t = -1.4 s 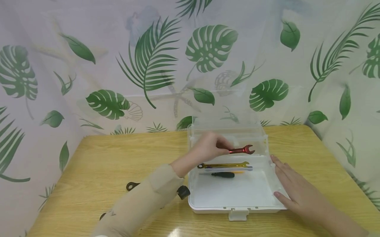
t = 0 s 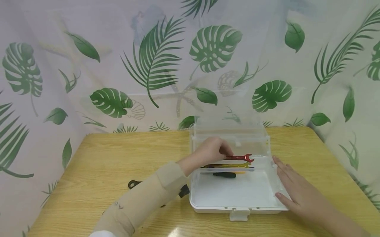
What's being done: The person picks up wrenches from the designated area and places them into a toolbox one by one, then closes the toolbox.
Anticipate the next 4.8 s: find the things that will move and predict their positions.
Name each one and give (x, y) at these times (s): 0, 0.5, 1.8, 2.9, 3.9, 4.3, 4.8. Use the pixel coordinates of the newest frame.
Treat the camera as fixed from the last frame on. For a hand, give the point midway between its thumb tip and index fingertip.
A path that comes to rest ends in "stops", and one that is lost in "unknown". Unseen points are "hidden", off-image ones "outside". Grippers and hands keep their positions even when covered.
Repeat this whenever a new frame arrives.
left hand: (232, 153) (230, 152) (202, 151) (176, 164) (172, 174) stops

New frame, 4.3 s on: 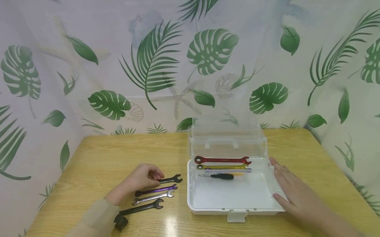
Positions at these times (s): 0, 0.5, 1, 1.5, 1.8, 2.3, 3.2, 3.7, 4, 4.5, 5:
black ratcheting wrench: (158, 181) (157, 181) (157, 180) (157, 180) (158, 175) (159, 164) (182, 155) (201, 153) (211, 154) (224, 155) (230, 156)
left hand: (170, 176) (169, 177) (170, 176) (170, 175) (170, 170) (169, 161) (190, 152) (207, 151) (216, 151) (228, 152) (234, 153)

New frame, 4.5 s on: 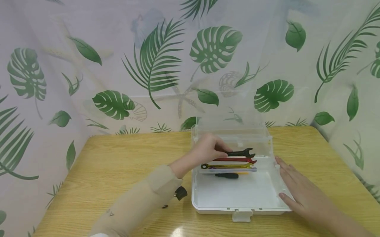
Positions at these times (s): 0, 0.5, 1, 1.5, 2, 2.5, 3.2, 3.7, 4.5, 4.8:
black ratcheting wrench: (228, 154) (235, 154) (234, 155) (233, 160) (234, 165) (230, 161) stops
left hand: (232, 151) (238, 151) (239, 152) (237, 156) (236, 159) (231, 153) (213, 150) (197, 153) (181, 163) (177, 168)

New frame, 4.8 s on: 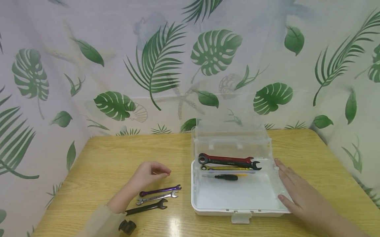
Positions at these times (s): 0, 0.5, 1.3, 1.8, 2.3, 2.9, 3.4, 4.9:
purple combination wrench: (160, 190) (160, 190) (162, 190) (162, 190) (162, 189) (162, 188) (162, 188) (176, 157)
left hand: (177, 169) (174, 175) (173, 183) (173, 184) (173, 184) (172, 183) (172, 183) (184, 155)

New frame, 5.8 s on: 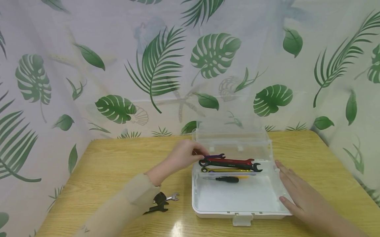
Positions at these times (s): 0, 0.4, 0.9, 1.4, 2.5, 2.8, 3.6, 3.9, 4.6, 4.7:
purple combination wrench: (205, 157) (215, 157) (225, 155) (230, 159) stops
left hand: (211, 153) (219, 153) (228, 151) (233, 155) (228, 157) (230, 156) (219, 153) (212, 152) (189, 156) (187, 159)

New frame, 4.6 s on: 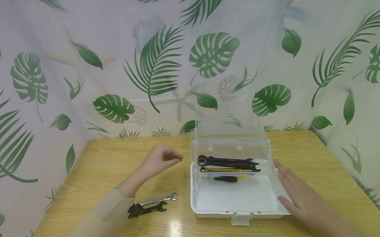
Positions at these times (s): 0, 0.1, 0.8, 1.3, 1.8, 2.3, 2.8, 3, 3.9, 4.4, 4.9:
left hand: (188, 156) (185, 159) (175, 172) (170, 182) (169, 187) (167, 193) (167, 194) (168, 194) (168, 194) (168, 194) (168, 187)

